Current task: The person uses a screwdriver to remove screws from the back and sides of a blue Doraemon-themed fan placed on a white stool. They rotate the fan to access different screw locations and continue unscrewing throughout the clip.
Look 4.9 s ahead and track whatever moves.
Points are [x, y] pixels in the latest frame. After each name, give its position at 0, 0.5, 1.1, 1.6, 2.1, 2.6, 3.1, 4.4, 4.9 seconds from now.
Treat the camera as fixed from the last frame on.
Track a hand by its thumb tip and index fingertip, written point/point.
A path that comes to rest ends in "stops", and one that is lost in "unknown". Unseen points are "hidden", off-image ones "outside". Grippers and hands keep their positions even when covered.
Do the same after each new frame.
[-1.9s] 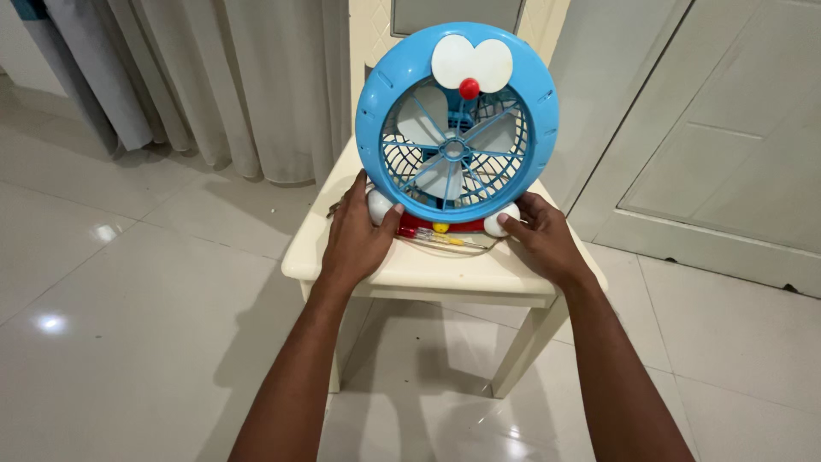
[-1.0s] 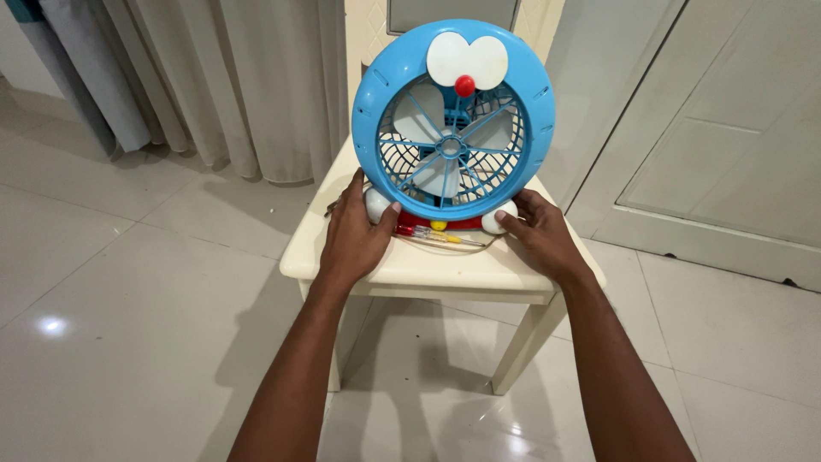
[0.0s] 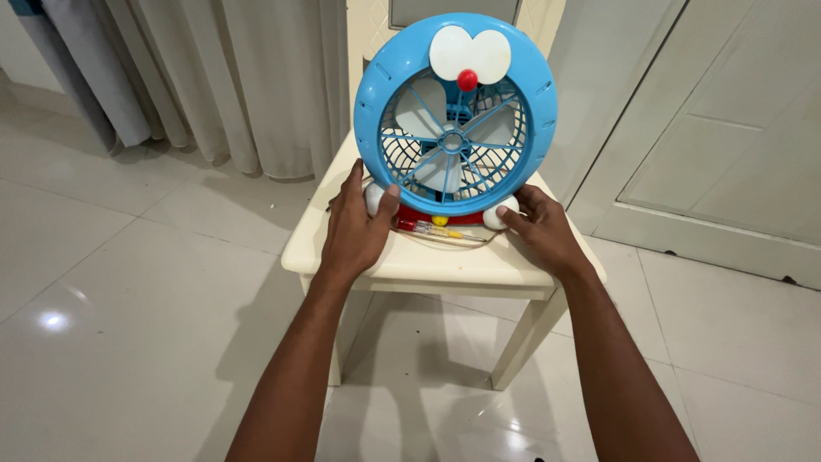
yellow and red screwdriver: [434, 228] [434, 228] [440, 230] [409, 210] [377, 188] [343, 166] [353, 182] [335, 195] [325, 88]
beige power cord with plug: [452, 245] [452, 245] [452, 245] [452, 245] [452, 245] [452, 245] [452, 245] [420, 243] [398, 238]
left hand: [396, 190]/[356, 164] [376, 187]/[353, 156] [418, 232]/[426, 221] [445, 234]/[451, 232] [460, 229]/[472, 218] [369, 145]/[355, 144] [382, 173]/[384, 175] [347, 210]/[334, 212] [347, 91]/[350, 100]
right hand: [500, 210]/[504, 186] [500, 210]/[506, 184] [501, 205]/[505, 185] [500, 201]/[505, 180] [501, 199]/[505, 179] [502, 201]/[507, 182] [502, 201]/[506, 184] [506, 197]/[511, 188] [519, 198]/[522, 189]

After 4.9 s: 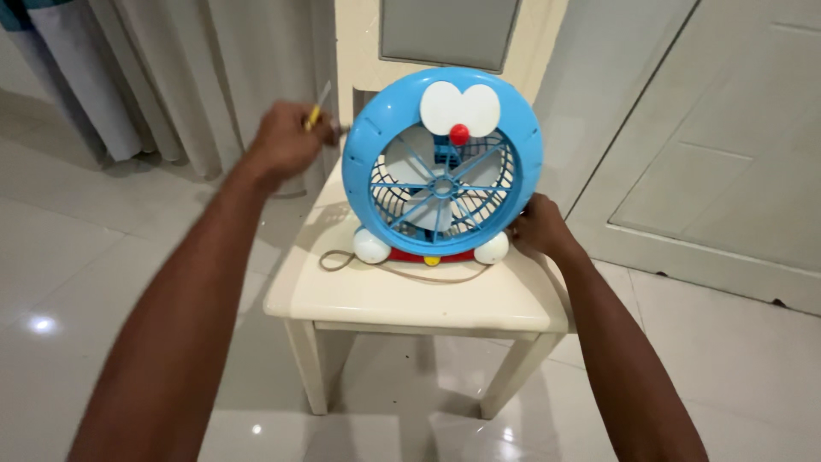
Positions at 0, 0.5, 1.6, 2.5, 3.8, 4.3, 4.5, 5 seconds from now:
yellow and red screwdriver: [310, 121] [414, 18] [282, 141] [299, 314] [309, 4] hidden hidden hidden
beige power cord with plug: [385, 269] [402, 272] [428, 320] outside [301, 123] [536, 34] [581, 90] [557, 157]
left hand: [332, 125]/[336, 133] [433, 33]/[420, 26] [274, 17]/[286, 40] [344, 300]/[344, 312] [338, 31]/[328, 37] outside outside outside
right hand: [509, 226]/[512, 216] [522, 212]/[516, 205] [480, 295]/[473, 284] [370, 321]/[347, 294] [516, 211]/[513, 196] [534, 213]/[532, 204] [526, 222]/[515, 214] [536, 195]/[527, 185]

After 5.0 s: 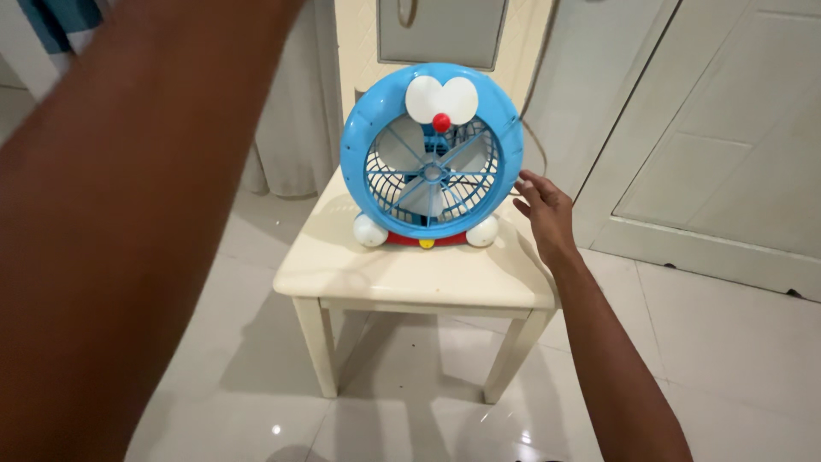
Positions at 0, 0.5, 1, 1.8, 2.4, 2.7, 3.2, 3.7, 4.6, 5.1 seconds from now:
blue Doraemon fan: [432, 159] [432, 159] [439, 157] [446, 165] [458, 167] [449, 163] [448, 160] [460, 155] [454, 154] [449, 161]
yellow and red screwdriver: hidden hidden hidden [135, 85] outside [56, 220] [201, 328] [231, 381] [254, 283] [384, 270]
beige power cord with plug: [536, 141] [462, 80] [440, 69] [197, 112] [142, 153] [185, 246] [259, 299] [278, 355] [206, 378] [206, 378]
white round fan foot cap: [482, 232] [482, 232] [482, 232] [482, 232] [482, 232] [482, 232] [417, 255] [476, 245] [485, 240] hidden
left hand: outside outside/[197, 11] outside/[155, 16] [49, 12]/[73, 35] [28, 121]/[29, 132] [98, 209]/[102, 213] [224, 322]/[221, 332] [245, 381]/[238, 385] [260, 295]/[261, 271] [374, 286]/[378, 267]
right hand: [529, 184]/[522, 175] [475, 199]/[519, 172] [487, 193]/[518, 159] [490, 193]/[504, 157] [495, 201]/[522, 182] [415, 246]/[453, 215] [396, 258]/[439, 227] [459, 251]/[481, 215] [460, 248]/[477, 225] [483, 239]/[483, 210]

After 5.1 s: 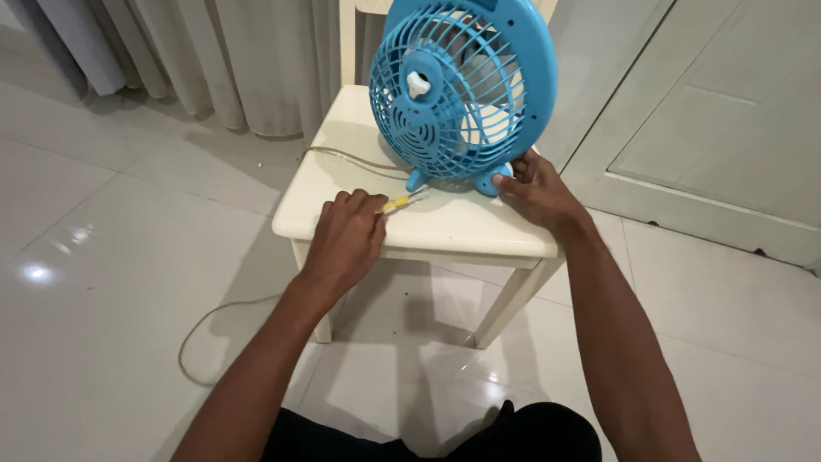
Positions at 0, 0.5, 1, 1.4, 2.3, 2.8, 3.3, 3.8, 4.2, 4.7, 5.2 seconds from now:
blue Doraemon fan: [462, 90] [462, 96] [465, 94] [464, 95] [465, 95] [477, 86] [482, 82] [478, 85] [472, 88] [459, 88] [459, 87]
yellow and red screwdriver: [391, 205] [400, 208] [441, 208] [469, 203] [477, 202] [434, 150] [452, 141] [456, 140] [457, 183] [465, 197] [477, 188]
left hand: [380, 221]/[385, 201] [390, 221]/[396, 203] [429, 231]/[431, 205] [459, 228]/[458, 213] [465, 229]/[463, 207] [428, 175]/[420, 143] [442, 161]/[442, 134] [443, 164]/[443, 134] [440, 208]/[443, 183] [450, 220]/[453, 198] [458, 222]/[467, 195]
right hand: [494, 179]/[494, 148] [497, 178]/[491, 150] [500, 170]/[494, 149] [500, 172]/[495, 154] [499, 175]/[494, 155] [506, 161]/[493, 152] [513, 156]/[500, 154] [511, 157]/[499, 153] [500, 161]/[494, 160] [494, 169]/[490, 156] [495, 170]/[489, 154]

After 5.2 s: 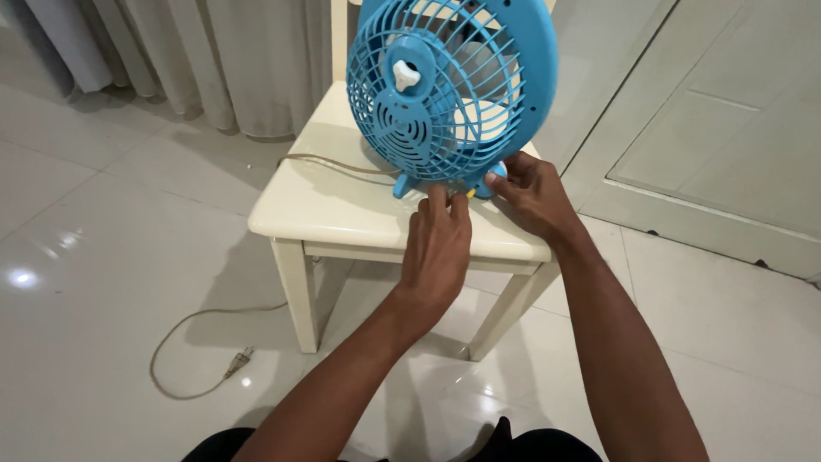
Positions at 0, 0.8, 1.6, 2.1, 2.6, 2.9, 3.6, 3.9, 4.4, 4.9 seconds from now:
left hand: [448, 231]/[458, 202] [452, 227]/[456, 199] [451, 231]/[455, 201] [471, 220]/[453, 210] [466, 211]/[448, 219] [460, 221]/[450, 203] [469, 210]/[450, 214] [460, 221]/[450, 198] [467, 207]/[449, 218] [455, 223]/[450, 195]

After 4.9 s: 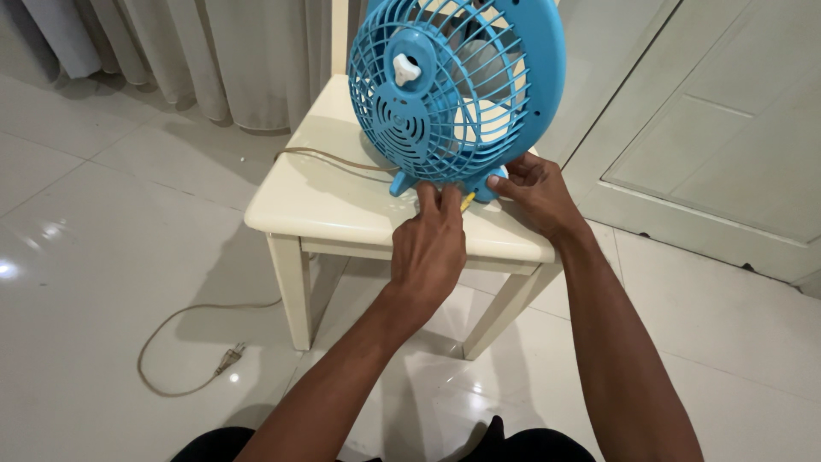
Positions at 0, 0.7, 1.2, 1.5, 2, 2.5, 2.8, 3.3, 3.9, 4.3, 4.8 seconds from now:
yellow and red screwdriver: [466, 201] [466, 204] [468, 196] [467, 197] [461, 203] [447, 199] [428, 187] [425, 186] [419, 187] stops
white round fan foot cap: hidden hidden hidden hidden hidden [496, 182] [487, 181] [492, 180] [490, 182] [493, 185] [515, 182]
left hand: [454, 221]/[449, 193] [475, 213]/[451, 201] [466, 207]/[447, 207] [466, 205]/[445, 213] [460, 219]/[444, 204] [439, 206]/[425, 204] [411, 189]/[410, 183] [408, 193]/[407, 179] [410, 198]/[406, 182] [409, 200]/[404, 186] [406, 199]/[400, 186]
right hand: [489, 181]/[488, 157] [490, 182]/[488, 158] [489, 182]/[487, 158] [490, 182]/[487, 157] [488, 183]/[488, 155] [492, 185]/[487, 167] [486, 193]/[489, 176] [489, 194]/[492, 173] [488, 196]/[491, 175] [489, 197]/[491, 173] [524, 185]/[517, 167]

